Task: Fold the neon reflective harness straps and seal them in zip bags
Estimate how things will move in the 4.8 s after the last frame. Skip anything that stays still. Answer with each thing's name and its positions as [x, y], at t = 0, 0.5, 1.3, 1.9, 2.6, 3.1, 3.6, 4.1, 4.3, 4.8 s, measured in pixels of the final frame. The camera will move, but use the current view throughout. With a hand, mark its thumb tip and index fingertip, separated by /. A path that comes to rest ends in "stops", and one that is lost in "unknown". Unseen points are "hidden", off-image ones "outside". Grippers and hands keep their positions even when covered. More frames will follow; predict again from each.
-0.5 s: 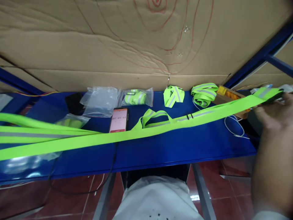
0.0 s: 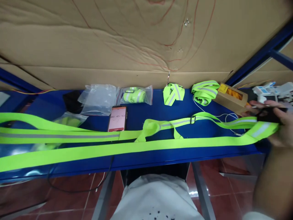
neon reflective harness with black buckle: [146, 134] [154, 138] [161, 141] [165, 127] [159, 105] [163, 104] [158, 109] [158, 107] [161, 107] [158, 106]
right hand: [270, 110]/[264, 102] [226, 111]/[224, 101] [174, 127]/[164, 115] [180, 117]/[172, 95] [180, 71]/[168, 66] [186, 57]/[170, 49] [165, 82]/[168, 43] [182, 72]/[178, 33] [185, 65]/[174, 34] [175, 57]/[169, 33]

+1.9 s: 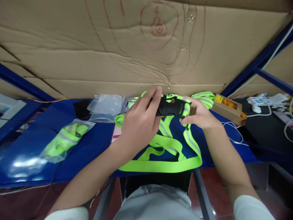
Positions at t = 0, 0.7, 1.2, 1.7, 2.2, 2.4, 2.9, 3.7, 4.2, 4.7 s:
neon reflective harness with black buckle: [167, 131] [162, 113] [165, 112] [161, 116] [161, 114] [163, 114] [161, 114] [160, 114] [156, 118] [162, 119]
left hand: [157, 112]/[167, 88] [160, 110]/[168, 95] [174, 101]/[175, 94] [172, 105]/[173, 93] [152, 113]/[163, 88] [153, 113]/[160, 80] [162, 102]/[163, 94] [168, 98]/[162, 79] [164, 98]/[162, 85] [161, 97]/[170, 94]
right hand: [180, 123]/[172, 104] [178, 88]/[169, 83] [183, 78]/[171, 71] [167, 94]/[169, 66] [180, 88]/[177, 60] [182, 84]/[174, 61] [175, 77]/[170, 59] [169, 80]/[170, 62] [166, 94]/[161, 76] [174, 91]/[161, 86]

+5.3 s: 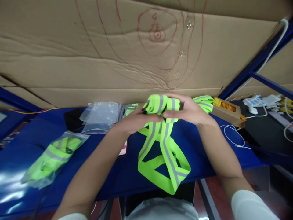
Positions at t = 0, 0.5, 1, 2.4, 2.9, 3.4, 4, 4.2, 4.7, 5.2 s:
neon reflective harness with black buckle: [163, 131] [167, 124] [167, 127] [159, 116] [162, 114] [156, 117] [159, 118] [158, 118] [164, 111] [157, 108]
left hand: [164, 118]/[164, 107] [152, 110]/[169, 94] [164, 124]/[164, 96] [169, 119]/[168, 110] [161, 111]/[165, 108] [159, 113]/[166, 110] [164, 129]/[168, 116] [163, 128]/[170, 117] [156, 104]/[163, 104] [153, 97]/[158, 97]
right hand: [163, 115]/[155, 95] [171, 103]/[157, 101] [167, 122]/[156, 94] [168, 110]/[162, 89] [163, 108]/[159, 95] [167, 108]/[155, 103] [169, 119]/[160, 100] [166, 120]/[157, 99] [168, 105]/[166, 91] [163, 108]/[158, 91]

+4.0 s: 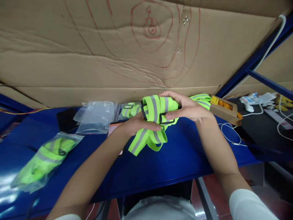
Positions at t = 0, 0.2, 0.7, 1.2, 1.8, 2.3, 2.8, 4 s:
neon reflective harness with black buckle: [155, 118] [154, 117] [160, 111] [153, 107] [151, 105] [156, 100] [161, 99] [155, 107]
left hand: [160, 129]/[165, 115] [159, 128]/[166, 116] [152, 103]/[159, 103] [148, 96]/[154, 96] [141, 102]/[153, 90] [158, 110]/[150, 81] [158, 97]/[154, 83] [158, 100]/[154, 99]
right hand: [164, 118]/[156, 99] [162, 119]/[153, 98] [164, 104]/[162, 90] [158, 107]/[153, 90] [156, 96]/[154, 92] [160, 99]/[161, 87] [158, 101]/[163, 85] [158, 97]/[154, 95]

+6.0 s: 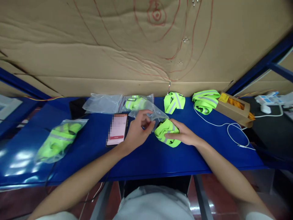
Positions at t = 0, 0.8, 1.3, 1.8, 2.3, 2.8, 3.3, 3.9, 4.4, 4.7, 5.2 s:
neon reflective harness with black buckle: [168, 133] [171, 127] [172, 132] [173, 135] [171, 130] [170, 131] [167, 126] [165, 125] [157, 141] [154, 140] [149, 148]
clear plastic zip bag: [147, 111] [148, 119] [150, 121] [151, 133] [151, 129] [147, 130] [147, 131] [156, 130] [159, 139] [155, 140] [147, 144]
left hand: [155, 122]/[153, 115] [159, 134]/[165, 116] [163, 142]/[170, 116] [166, 144]/[169, 122] [167, 142]/[170, 118] [166, 142]/[169, 118] [168, 137]/[166, 113] [174, 129]/[173, 108] [172, 135]/[171, 120] [155, 124]/[158, 121] [155, 134]/[159, 134]
right hand: [165, 136]/[164, 126] [167, 128]/[168, 122] [166, 129]/[168, 129] [168, 133]/[167, 127] [166, 131]/[166, 122] [166, 131]/[168, 124] [168, 129]/[165, 120] [173, 123]/[165, 124] [169, 133]/[160, 132] [164, 136]/[159, 125] [156, 136]/[160, 130]

